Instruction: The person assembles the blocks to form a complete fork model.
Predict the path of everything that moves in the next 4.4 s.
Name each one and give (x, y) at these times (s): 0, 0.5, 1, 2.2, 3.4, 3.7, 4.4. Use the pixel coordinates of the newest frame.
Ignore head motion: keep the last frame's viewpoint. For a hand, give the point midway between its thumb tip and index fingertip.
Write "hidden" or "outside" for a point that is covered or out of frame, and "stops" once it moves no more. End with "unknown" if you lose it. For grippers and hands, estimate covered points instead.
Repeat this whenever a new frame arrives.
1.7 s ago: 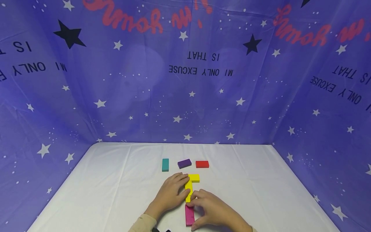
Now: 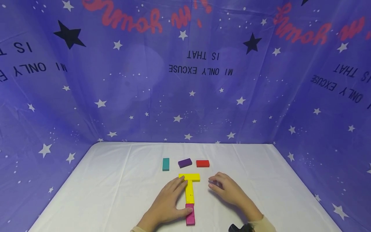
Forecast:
right hand: (208, 185) (208, 176) (204, 167) (200, 165) stops

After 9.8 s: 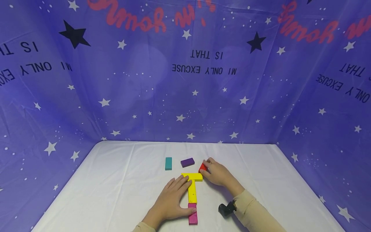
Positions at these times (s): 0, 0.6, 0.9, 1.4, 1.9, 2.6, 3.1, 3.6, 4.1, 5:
right hand: (201, 168) (201, 168) (201, 167) (200, 166) (200, 168) (198, 175) (197, 180) stops

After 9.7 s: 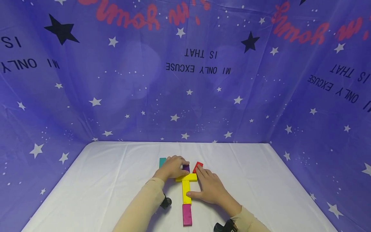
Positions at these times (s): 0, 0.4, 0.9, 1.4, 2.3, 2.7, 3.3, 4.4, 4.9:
left hand: (188, 169) (188, 169) (188, 170) (188, 169) (188, 169) (188, 169) (185, 166) (161, 162) (162, 162)

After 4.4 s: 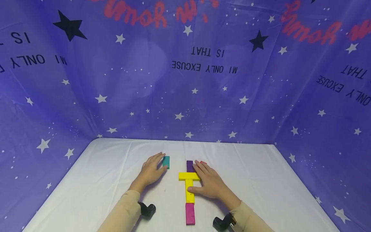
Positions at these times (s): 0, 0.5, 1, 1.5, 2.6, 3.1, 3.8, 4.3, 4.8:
teal rectangular block: (166, 162) (166, 162) (166, 162) (166, 163) (178, 166) stops
left hand: (165, 161) (166, 160) (167, 161) (167, 162) (178, 165) stops

